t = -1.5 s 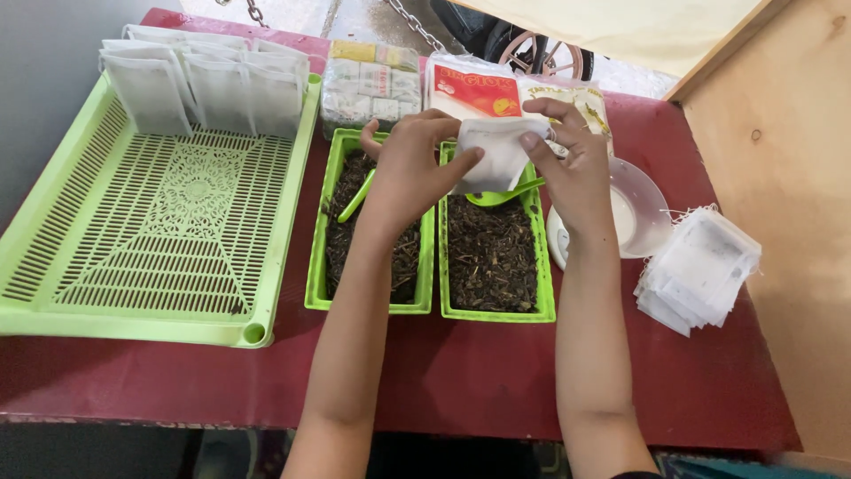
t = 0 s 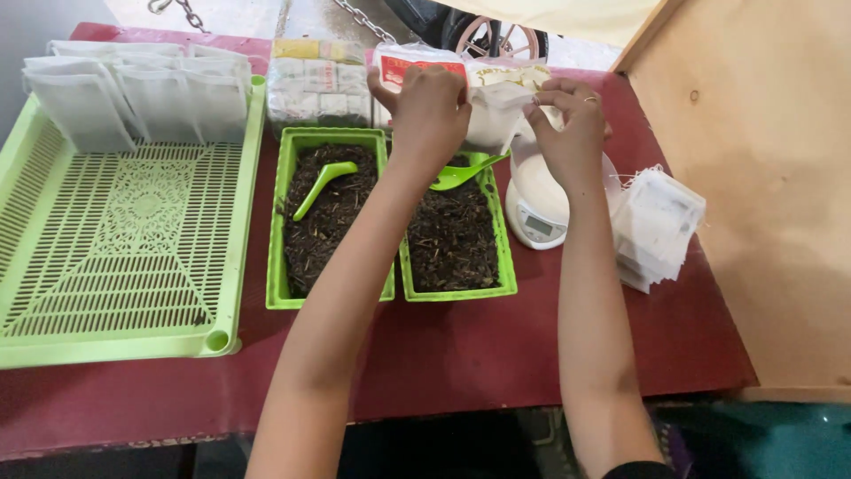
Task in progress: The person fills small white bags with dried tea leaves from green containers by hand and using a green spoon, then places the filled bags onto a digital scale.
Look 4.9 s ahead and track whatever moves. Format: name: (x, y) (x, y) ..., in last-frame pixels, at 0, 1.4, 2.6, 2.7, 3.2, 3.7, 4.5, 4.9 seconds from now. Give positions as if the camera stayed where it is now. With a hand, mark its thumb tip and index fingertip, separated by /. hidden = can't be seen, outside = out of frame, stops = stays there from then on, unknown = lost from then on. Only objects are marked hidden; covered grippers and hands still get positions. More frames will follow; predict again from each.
small white filter tea bag: (497, 117) (571, 136) (572, 138) (573, 138) (578, 128) (460, 87) (213, 104) (219, 110)
left hand: (455, 102)/(459, 110) (517, 112)/(517, 113) (544, 132)/(545, 121) (551, 124)/(552, 122) (546, 113)/(549, 112) (428, 78)/(429, 81) (177, 92)/(176, 89) (179, 108)/(186, 104)
right hand: (525, 106)/(529, 102) (628, 144)/(624, 136) (598, 139)/(598, 138) (602, 138)/(603, 140) (614, 123)/(616, 125) (495, 77)/(496, 79) (234, 99)/(242, 94) (242, 107)/(247, 103)

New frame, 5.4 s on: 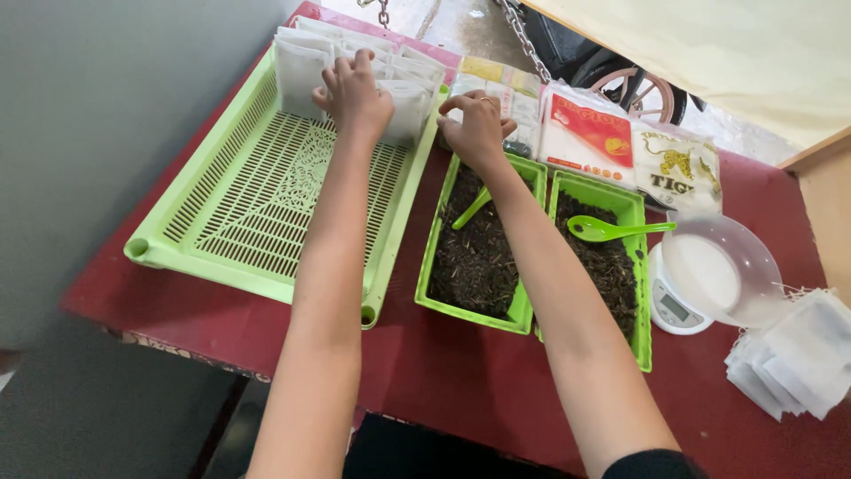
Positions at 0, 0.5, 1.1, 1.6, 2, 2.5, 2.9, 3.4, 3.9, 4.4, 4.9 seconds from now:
small white filter tea bag: (811, 346) (811, 346) (811, 346) (811, 346) (797, 339) (817, 341) (850, 320) (731, 200) (613, 193) (612, 223) (622, 239)
left hand: (375, 95)/(371, 58) (474, 101)/(473, 98) (719, 219)/(717, 219) (786, 327)/(784, 307) (782, 339)/(775, 309) (785, 334)/(791, 301) (813, 314)/(817, 273) (722, 182)/(706, 169) (605, 167)/(599, 161) (617, 199)/(622, 195) (611, 224)/(612, 208)
right hand: (439, 120)/(439, 116) (508, 133)/(507, 127) (740, 227)/(736, 221) outside (834, 345)/(850, 355) outside outside (792, 207)/(791, 203) (660, 186)/(660, 183) (650, 210)/(649, 198) (641, 218)/(659, 220)

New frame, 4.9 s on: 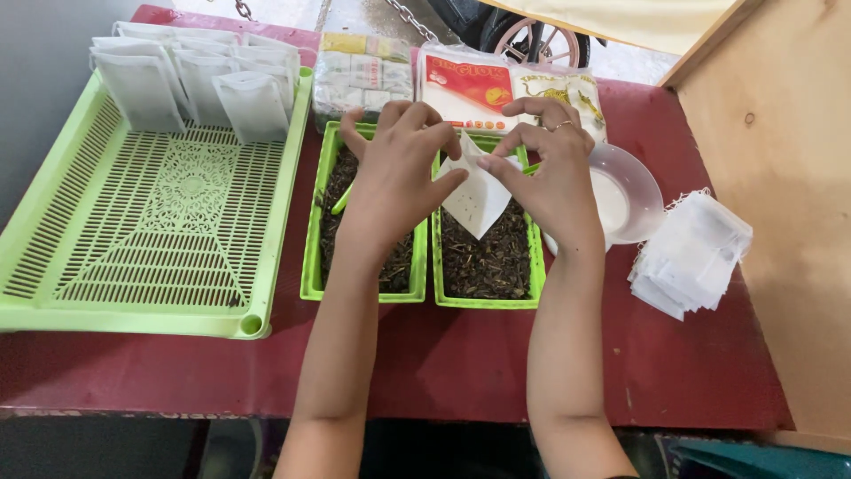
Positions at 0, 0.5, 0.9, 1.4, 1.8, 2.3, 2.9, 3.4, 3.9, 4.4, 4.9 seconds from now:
small white filter tea bag: (475, 186) (467, 191) (465, 163) (471, 157) (471, 170) (473, 166) (471, 155) (486, 169) (479, 148) (468, 172) (475, 177)
left hand: (458, 174)/(452, 158) (466, 160)/(463, 157) (460, 152)/(456, 147) (461, 148)/(459, 142) (472, 154)/(470, 147) (462, 141)/(457, 138) (471, 122)/(464, 125) (496, 140)/(479, 133) (468, 116)/(458, 123) (465, 146)/(459, 146) (474, 177)/(463, 170)
right hand: (477, 162)/(495, 160) (478, 147)/(486, 159) (491, 150)/(473, 142) (479, 176)/(475, 141) (491, 158)/(492, 145) (508, 146)/(514, 140) (506, 134)/(502, 112) (503, 132)/(492, 126) (512, 135)/(516, 132) (537, 126)/(518, 97) (497, 147)/(499, 144)

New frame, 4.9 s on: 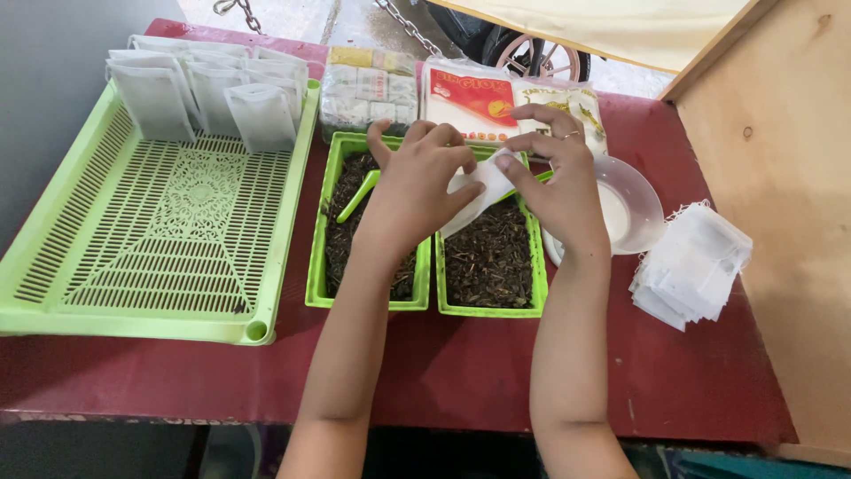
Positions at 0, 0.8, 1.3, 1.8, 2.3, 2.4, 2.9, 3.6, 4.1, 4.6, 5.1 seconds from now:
small white filter tea bag: (479, 188) (474, 175) (445, 164) (448, 173) (447, 175) (449, 178) (451, 180) (451, 183) (450, 186) stops
green plastic spoon: (512, 190) (512, 190) (512, 190) (506, 190) (501, 177) (495, 179) (511, 206) (489, 181) (479, 218) (495, 190) (532, 231)
left hand: (477, 188)/(467, 181) (496, 221)/(475, 147) (434, 192)/(435, 146) (429, 203)/(432, 149) (432, 204)/(430, 158) (433, 204)/(432, 161) (435, 204)/(433, 166) (435, 209)/(433, 169) (437, 209)/(430, 177) (433, 210)/(427, 177) (444, 218)/(431, 192)
right hand: (500, 158)/(502, 155) (499, 154)/(501, 148) (536, 137)/(530, 122) (553, 162)/(554, 152) (527, 169)/(532, 163) (508, 174)/(515, 166) (536, 201)/(534, 192) (501, 180)/(503, 173) (497, 209)/(495, 202) (512, 179)/(511, 176) (549, 215)/(546, 216)

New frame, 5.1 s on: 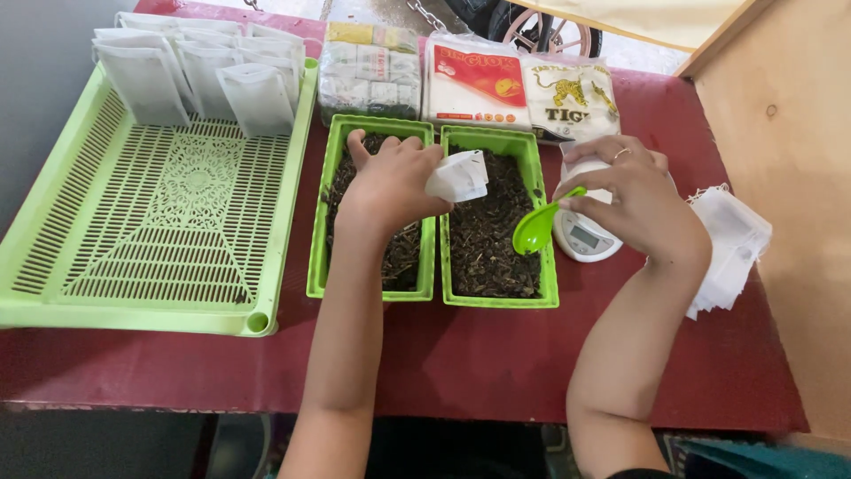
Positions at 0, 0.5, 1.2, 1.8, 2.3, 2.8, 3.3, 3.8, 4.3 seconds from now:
green plastic spoon: (543, 221) (509, 162) (502, 222) (505, 164) (501, 174) (494, 162) (488, 162) (502, 165) (496, 169)
left hand: (449, 205)/(435, 178) (439, 204)/(432, 171) (440, 204)/(430, 174) (439, 206)/(429, 173) (435, 204)/(425, 174) stops
right hand: (560, 203)/(556, 203) (527, 162)/(524, 153) (519, 210)/(518, 205) (521, 160)/(521, 153) (517, 168)/(516, 160) (505, 158)/(506, 151) (502, 159)/(502, 155) (518, 163)/(518, 154) (508, 166)/(505, 157)

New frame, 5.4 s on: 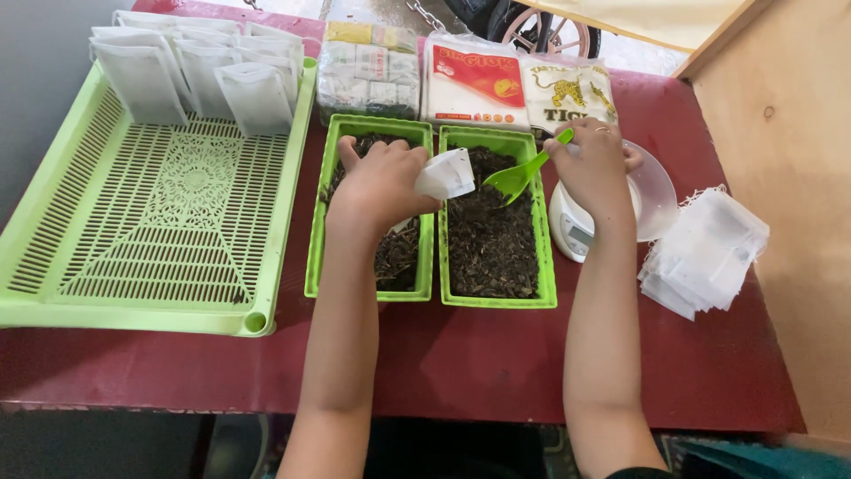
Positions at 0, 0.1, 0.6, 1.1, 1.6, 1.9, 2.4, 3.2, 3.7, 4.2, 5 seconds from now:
small white filter tea bag: (444, 176) (444, 175) (457, 182) (469, 174) (467, 159) (460, 145) (460, 146) (481, 146) (494, 142) (502, 136) (493, 104)
green plastic spoon: (524, 172) (528, 169) (552, 149) (537, 140) (526, 128) (570, 113) (509, 186) (506, 200) stops
left hand: (433, 200)/(420, 172) (431, 201)/(420, 173) (445, 209)/(431, 179) (472, 205)/(445, 182) (480, 195)/(457, 162) (475, 180)/(447, 150) (465, 182)/(444, 140) (484, 182)/(458, 141) (466, 143)/(461, 146) (471, 155)/(466, 138) (481, 143)/(471, 138)
right hand: (549, 144)/(558, 149) (552, 144)/(556, 151) (595, 120)/(594, 128) (579, 119)/(567, 123) (566, 143)/(561, 131) (633, 130)/(618, 112) (531, 159)/(542, 178) (488, 177)/(506, 159) (527, 141)/(529, 138) (541, 127)/(545, 125) (505, 169)/(512, 157)

